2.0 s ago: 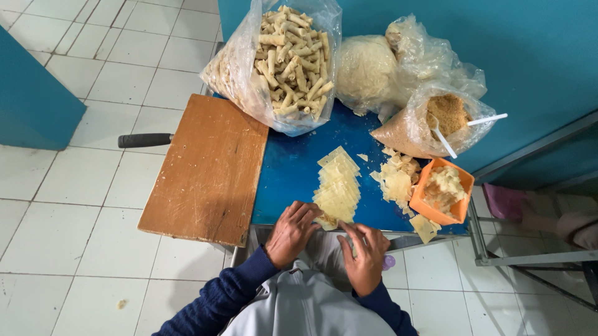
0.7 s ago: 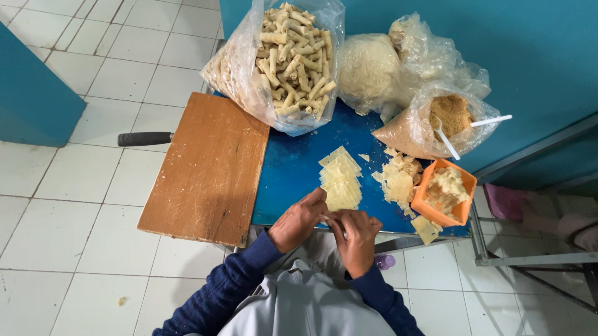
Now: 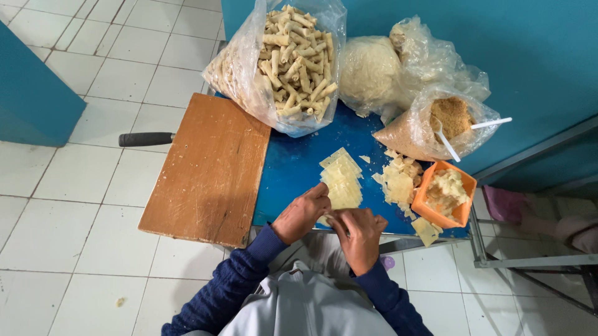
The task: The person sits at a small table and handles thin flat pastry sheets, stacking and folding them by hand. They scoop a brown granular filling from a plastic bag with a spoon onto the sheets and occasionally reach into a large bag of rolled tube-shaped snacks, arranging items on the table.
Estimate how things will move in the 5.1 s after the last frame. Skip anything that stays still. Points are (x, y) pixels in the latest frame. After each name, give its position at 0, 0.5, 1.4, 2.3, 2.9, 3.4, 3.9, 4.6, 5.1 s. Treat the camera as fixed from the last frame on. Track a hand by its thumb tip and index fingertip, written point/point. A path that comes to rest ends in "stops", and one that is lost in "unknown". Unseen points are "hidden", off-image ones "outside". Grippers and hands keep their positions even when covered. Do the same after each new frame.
white plastic spoon: (447, 143) (447, 143) (447, 143) (445, 144) (449, 150) (459, 148) (431, 175) (350, 220) (434, 181)
thin pastry sheet: (330, 215) (333, 214) (338, 202) hidden hidden hidden hidden hidden hidden
left hand: (327, 211)/(326, 210) (326, 213)/(327, 209) (326, 239)/(333, 216) (327, 236)/(333, 215) (323, 218)/(317, 206) (321, 216)/(319, 208) (318, 217)/(315, 202) (317, 213)/(315, 212) (326, 213)/(325, 212)
right hand: (331, 219)/(334, 214) (340, 221)/(340, 214) (338, 206)/(336, 183) (448, 155)/(459, 145) (466, 158)/(463, 153) (475, 160)/(474, 154) (445, 190)/(442, 180) (376, 240)/(369, 226) (457, 204)/(454, 200)

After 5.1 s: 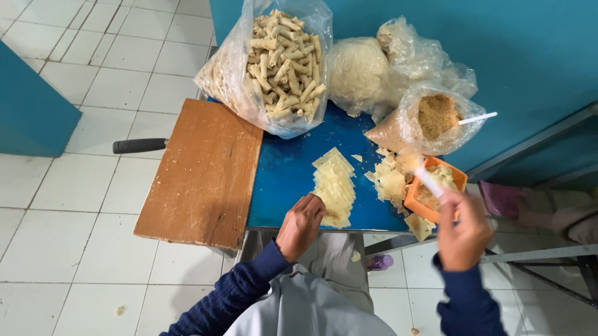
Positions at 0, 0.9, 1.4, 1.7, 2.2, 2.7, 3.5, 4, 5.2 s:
white plastic spoon: (426, 177) (436, 141) stops
left hand: (322, 213)/(320, 212) (322, 226)/(323, 210) (324, 230)/(327, 208) (325, 231)/(327, 209) (325, 228)/(326, 211) (326, 209)/(327, 208) (330, 206)/(327, 203) (326, 209)/(327, 203) (286, 179)/(297, 159)
right hand: (450, 199)/(447, 196) (347, 231)/(351, 222) (339, 226)/(342, 212) (340, 222)/(338, 211) (341, 218)/(340, 213) (339, 215)/(337, 209) (336, 210)/(337, 205) (344, 222)/(339, 205) (319, 36)/(318, 16)

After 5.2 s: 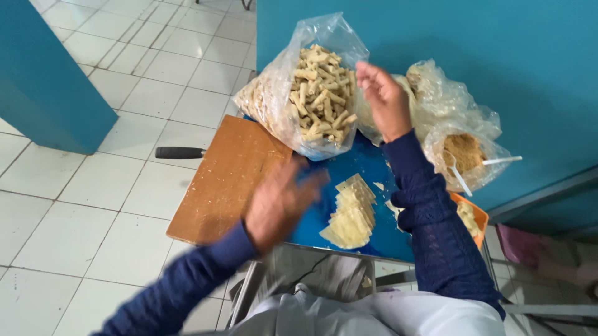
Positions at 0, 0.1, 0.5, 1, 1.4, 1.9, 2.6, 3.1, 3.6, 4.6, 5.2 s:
left hand: (308, 199)/(321, 181) (304, 138)/(303, 112) (287, 69)/(296, 48) (323, 164)/(323, 124) (332, 252)/(327, 212) (331, 231)/(321, 196) (334, 228)/(325, 194) (333, 227)/(325, 194) (334, 224)/(325, 190) (328, 233)/(320, 224) (324, 234)/(318, 230)
right hand: (354, 71)/(354, 53) (328, 91)/(330, 59) (305, 98)/(285, 51) (301, 85)/(286, 57) (314, 46)/(304, 27) (325, 61)/(312, 55) (297, 84)/(288, 74) (344, 93)/(341, 74) (355, 76)/(357, 61) (451, 182)/(455, 175) (472, 190)/(470, 183)

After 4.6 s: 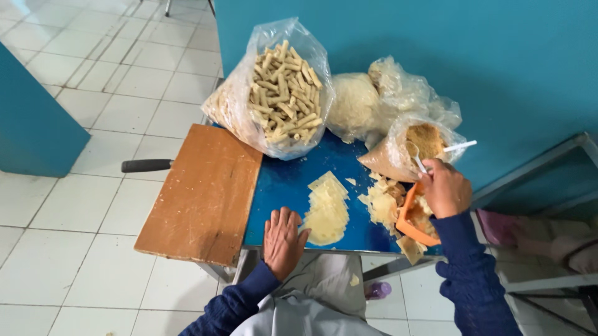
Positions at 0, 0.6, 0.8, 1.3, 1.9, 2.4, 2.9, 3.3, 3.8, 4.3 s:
white plastic spoon: (420, 163) (430, 167) (435, 168) (347, 237) (339, 235) (340, 235) (437, 167) (429, 168) stops
left hand: (308, 233)/(300, 225) (305, 235)/(298, 231) (305, 235)/(299, 233) (308, 236)/(308, 225) (303, 240)/(318, 225) (305, 239)/(307, 226) (311, 238)/(311, 228) (313, 249)/(312, 232) (314, 250)/(313, 231) (319, 251)/(315, 229)
right hand: (423, 172)/(426, 165) (442, 178)/(440, 171) (448, 179)/(444, 175) (366, 244)/(360, 237) (355, 240)/(352, 234) (357, 241)/(353, 235) (450, 177)/(450, 174) (358, 231)/(353, 224) (340, 244)/(343, 236) (342, 240)/(344, 237)

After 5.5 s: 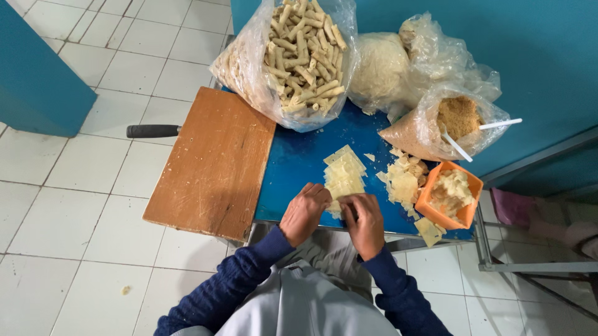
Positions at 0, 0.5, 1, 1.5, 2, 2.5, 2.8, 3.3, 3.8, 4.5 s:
white plastic spoon: (456, 147) (456, 147) (456, 147) (456, 147) (456, 147) (456, 147) (456, 147) (450, 142) (454, 146) (356, 208)
thin pastry sheet: (337, 202) (334, 206) (336, 200) (337, 203) (346, 188) (348, 147) hidden hidden hidden hidden
left hand: (326, 206)/(327, 202) (329, 209)/(327, 205) (329, 202)/(327, 200) (329, 202)/(328, 200) (330, 224)/(334, 204) (332, 227)/(336, 203) (331, 228)/(338, 205) (330, 230)/(336, 206) (327, 228)/(334, 206) (316, 205)/(333, 190)
right hand: (344, 204)/(343, 200) (337, 210)/(339, 205) (340, 205)/(340, 201) (345, 213)/(339, 199) (350, 192)/(334, 169) (345, 143)/(346, 120) (419, 105)/(426, 82) (458, 153)/(458, 151) (466, 157)/(466, 149) (373, 217)/(368, 211)

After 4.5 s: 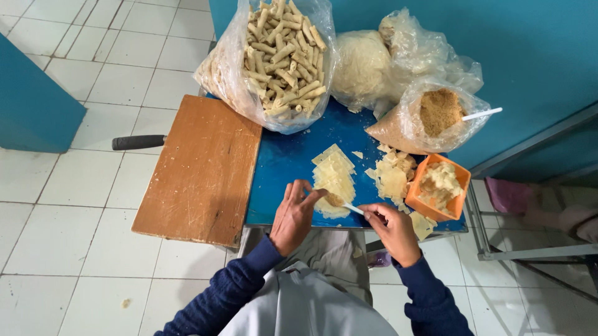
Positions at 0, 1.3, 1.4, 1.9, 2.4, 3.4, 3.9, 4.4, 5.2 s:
white plastic spoon: (349, 206) (431, 128) (433, 132) stops
left hand: (309, 205)/(325, 190) (317, 204)/(316, 202) (318, 205)/(318, 203) (318, 208)/(319, 196) (318, 207)/(320, 194) (328, 199)/(329, 199) (326, 196)/(328, 197) (328, 195)/(328, 196) (328, 204)/(328, 200)
right hand: (367, 214)/(362, 208) (439, 133)/(438, 125) (435, 142)/(435, 129) (346, 217)/(352, 210) (349, 213)/(354, 210) (344, 202)/(347, 201) (339, 208)/(341, 202) stops

